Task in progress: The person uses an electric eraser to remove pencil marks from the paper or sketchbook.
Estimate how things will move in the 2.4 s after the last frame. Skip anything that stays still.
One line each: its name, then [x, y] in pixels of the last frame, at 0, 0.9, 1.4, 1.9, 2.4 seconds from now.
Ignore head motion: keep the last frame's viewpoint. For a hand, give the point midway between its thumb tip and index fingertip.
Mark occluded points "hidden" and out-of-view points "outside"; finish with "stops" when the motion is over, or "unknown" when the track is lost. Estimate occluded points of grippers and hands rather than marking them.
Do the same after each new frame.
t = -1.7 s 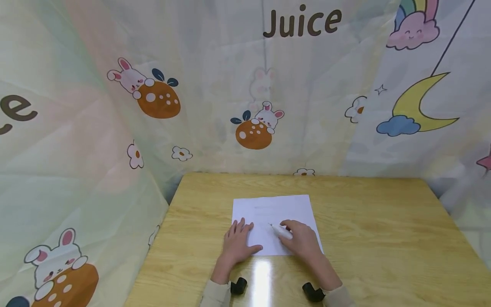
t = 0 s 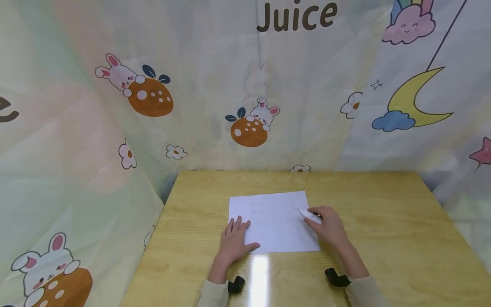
white electric eraser: [310, 216] [345, 208] [358, 206] [369, 209] hidden
right hand: [310, 217] [344, 210] [357, 206] [369, 211] unknown

